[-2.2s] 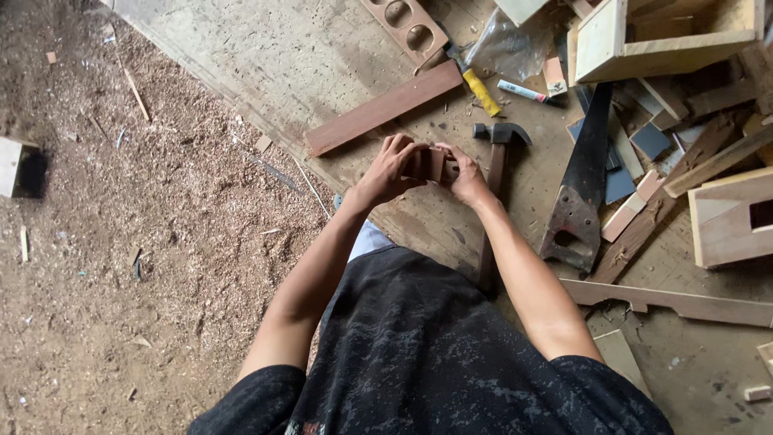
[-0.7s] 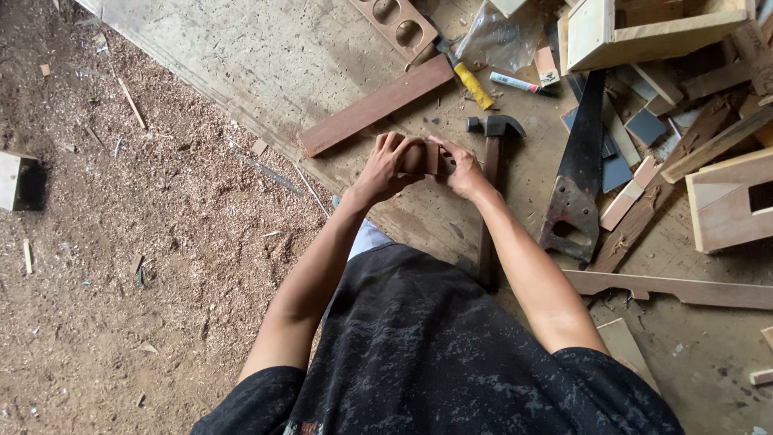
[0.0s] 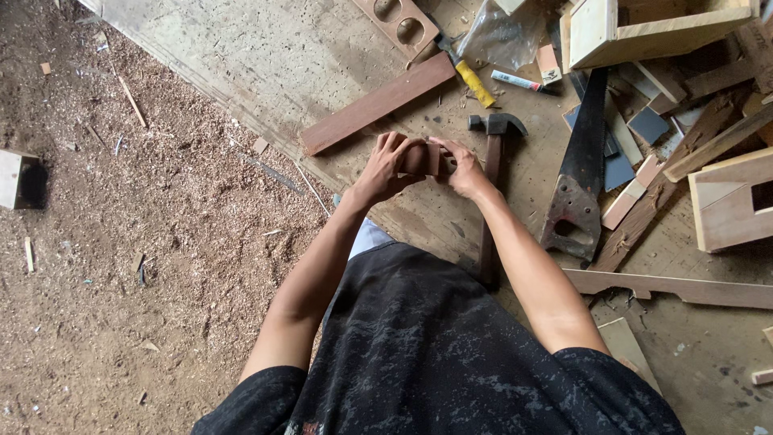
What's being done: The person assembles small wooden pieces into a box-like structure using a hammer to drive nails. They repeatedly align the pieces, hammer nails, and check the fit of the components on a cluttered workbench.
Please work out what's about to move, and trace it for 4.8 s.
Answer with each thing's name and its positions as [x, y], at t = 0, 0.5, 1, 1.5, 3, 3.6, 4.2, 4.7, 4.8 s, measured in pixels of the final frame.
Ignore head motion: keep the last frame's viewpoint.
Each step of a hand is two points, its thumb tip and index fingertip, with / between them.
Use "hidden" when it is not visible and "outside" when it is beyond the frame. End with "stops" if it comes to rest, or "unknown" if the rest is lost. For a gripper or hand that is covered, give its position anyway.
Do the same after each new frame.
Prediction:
small reddish-brown wooden piece: [415, 158] [414, 158] [410, 156] [398, 151] [420, 155] stops
small reddish-brown wooden piece: [434, 160] [433, 160] [430, 158] [422, 152] [461, 158] [460, 162] [462, 162] [457, 153] [455, 152]
left hand: [418, 180]/[420, 137] [423, 181]/[420, 136] [425, 189]/[416, 129] [409, 121]/[402, 90] [420, 175]/[423, 135] [421, 175]/[407, 134] stops
right hand: [460, 177]/[431, 138] [437, 177]/[433, 133] [429, 185]/[441, 133] [465, 124]/[467, 116] [491, 140]/[486, 141] [482, 156]/[478, 155] [470, 177]/[485, 161] [454, 173]/[463, 143] [453, 171]/[460, 142]

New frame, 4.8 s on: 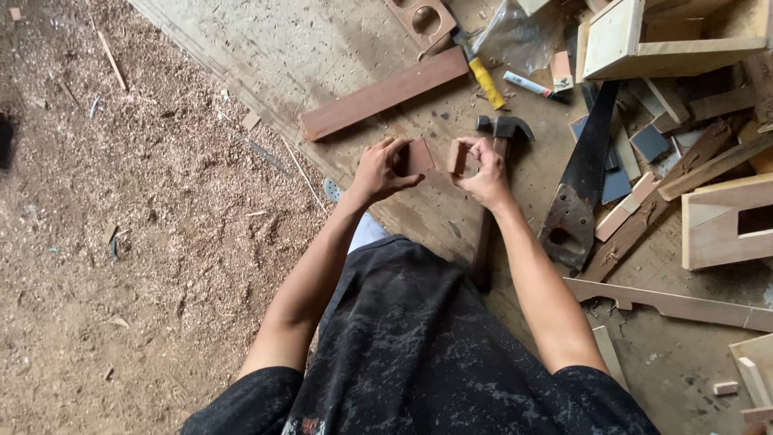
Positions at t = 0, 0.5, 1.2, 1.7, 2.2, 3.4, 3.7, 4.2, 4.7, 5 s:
small reddish-brown wooden piece: [415, 158] [419, 165] [423, 160] [424, 159] [423, 159] [430, 161] stops
small reddish-brown wooden piece: [458, 158] [436, 164] [440, 164] [441, 163] [441, 162] [444, 166] stops
left hand: [420, 180]/[409, 138] [423, 189]/[431, 143] [423, 187]/[436, 144] [423, 187]/[436, 143] [422, 186]/[434, 143] [432, 185]/[442, 141] stops
right hand: [451, 175]/[462, 147] [436, 178]/[440, 149] [438, 179]/[438, 146] [435, 177]/[439, 146] [434, 178]/[439, 143] [435, 171]/[452, 162] [435, 173]/[451, 163] [434, 174]/[452, 166] [435, 174]/[443, 154] [447, 168]/[467, 156]

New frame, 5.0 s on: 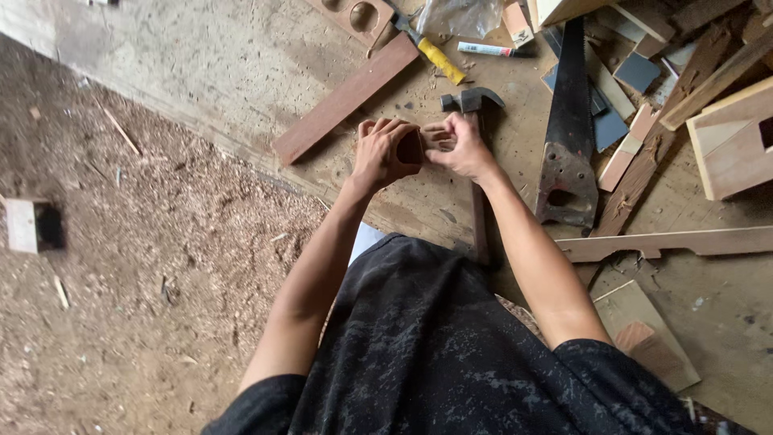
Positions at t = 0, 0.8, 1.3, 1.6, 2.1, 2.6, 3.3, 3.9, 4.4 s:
small metal nail: hidden hidden hidden hidden hidden hidden hidden [445, 123] [422, 99]
left hand: [415, 172]/[415, 128] [415, 170]/[418, 125] [416, 171]/[418, 127] [414, 172]/[418, 128] [414, 172]/[417, 129] [415, 172]/[417, 129] [416, 170]/[416, 126] [433, 173]/[408, 104] [420, 109]/[424, 92]
right hand: [426, 151]/[443, 134] [427, 140]/[447, 139] [425, 158]/[431, 144] [427, 157]/[429, 143] [428, 156]/[428, 141] [429, 156]/[431, 145] [457, 124]/[451, 133] [446, 122]/[444, 117] [425, 110]/[426, 93]

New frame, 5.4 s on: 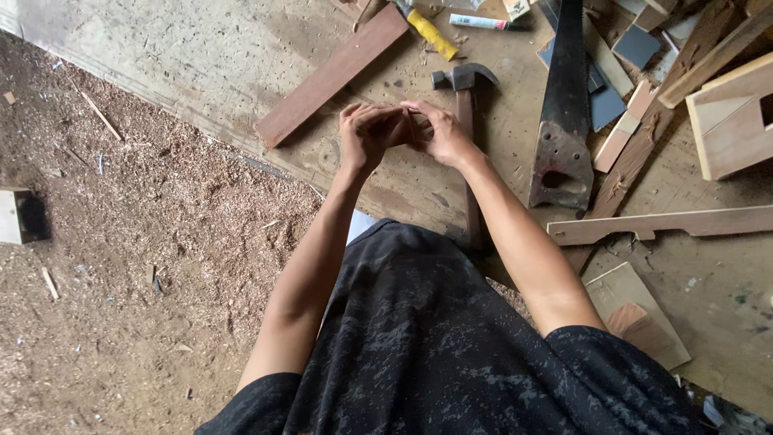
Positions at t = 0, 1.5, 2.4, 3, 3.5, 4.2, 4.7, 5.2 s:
claw hammer with dark wooden handle: [466, 126] [466, 126] [470, 130] [449, 143] [448, 143] [449, 151] [452, 154] [463, 151]
right hand: [409, 142]/[402, 103] [409, 145]/[398, 101] [455, 129]/[466, 121] [440, 147]/[456, 144] [440, 149]/[453, 145] [445, 157]/[456, 154] [446, 157]/[456, 153] [455, 157]/[469, 157]

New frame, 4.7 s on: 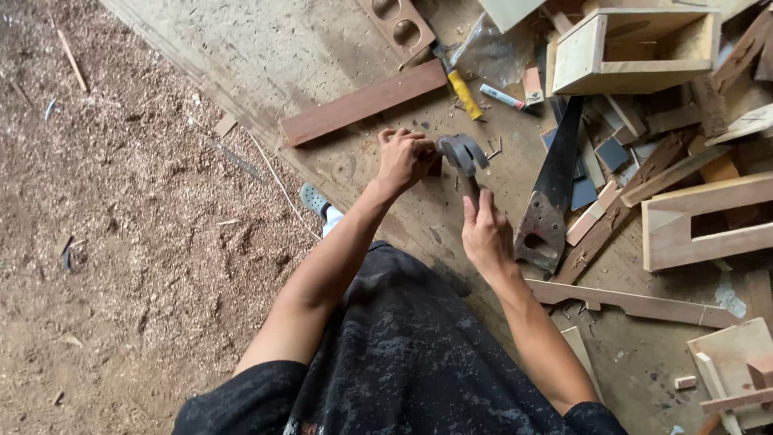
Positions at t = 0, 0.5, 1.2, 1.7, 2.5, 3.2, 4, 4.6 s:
claw hammer with dark wooden handle: [473, 196] [483, 196] [477, 194] [477, 190] [475, 195] [488, 204] [482, 192] [502, 183]
left hand: [434, 154]/[432, 149] [437, 154]/[433, 148] [433, 155]/[432, 150] [433, 156]/[433, 150] [433, 158]/[436, 153] [447, 174]/[441, 136] [445, 178]/[441, 138] [443, 177]/[437, 141]
right hand: [469, 197]/[475, 197] [476, 199]/[483, 202] [471, 200]/[477, 198] [470, 195]/[475, 196] [469, 199]/[474, 199] [481, 205]/[489, 215] [477, 195]/[481, 197] [492, 193]/[495, 203]

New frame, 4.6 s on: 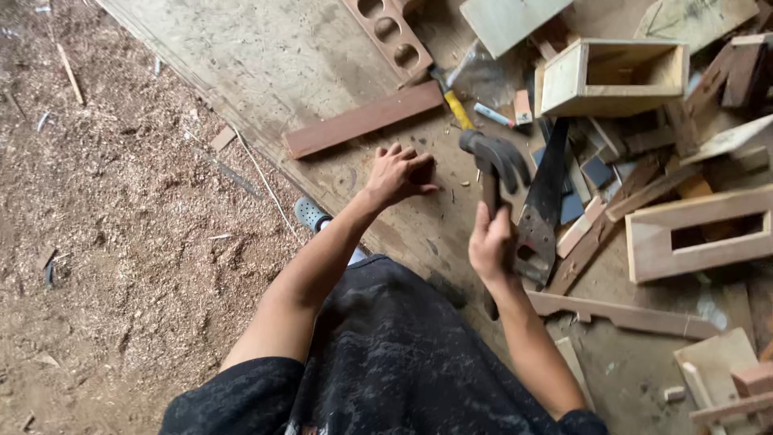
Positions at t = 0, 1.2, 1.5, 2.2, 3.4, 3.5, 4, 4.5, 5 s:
claw hammer with dark wooden handle: [492, 198] [491, 206] [499, 214] [485, 216] [487, 207] [489, 211] [464, 210] [440, 156] [417, 147]
small reddish-brown wooden piece: [420, 174] [420, 176] [421, 172] [417, 179] [417, 180] [415, 182] [366, 134] [368, 146] [378, 135]
small reddish-brown wooden piece: [432, 174] [432, 176] [432, 172] [428, 177] [432, 175] [428, 168] [411, 153] stops
left hand: [434, 192]/[429, 159] [432, 202]/[430, 157] [440, 188]/[422, 155] [421, 180]/[419, 158] [414, 182]/[416, 154] [414, 186]/[413, 153] [362, 138]/[364, 131] [360, 156]/[367, 135] [367, 147]/[368, 130]
right hand: [482, 208]/[484, 217] [480, 212]/[479, 221] [504, 205]/[491, 219] [465, 225]/[488, 214] [479, 194]/[482, 208] [481, 195]/[479, 215] [450, 199]/[454, 211] [427, 144]/[439, 152] [409, 144]/[417, 150]

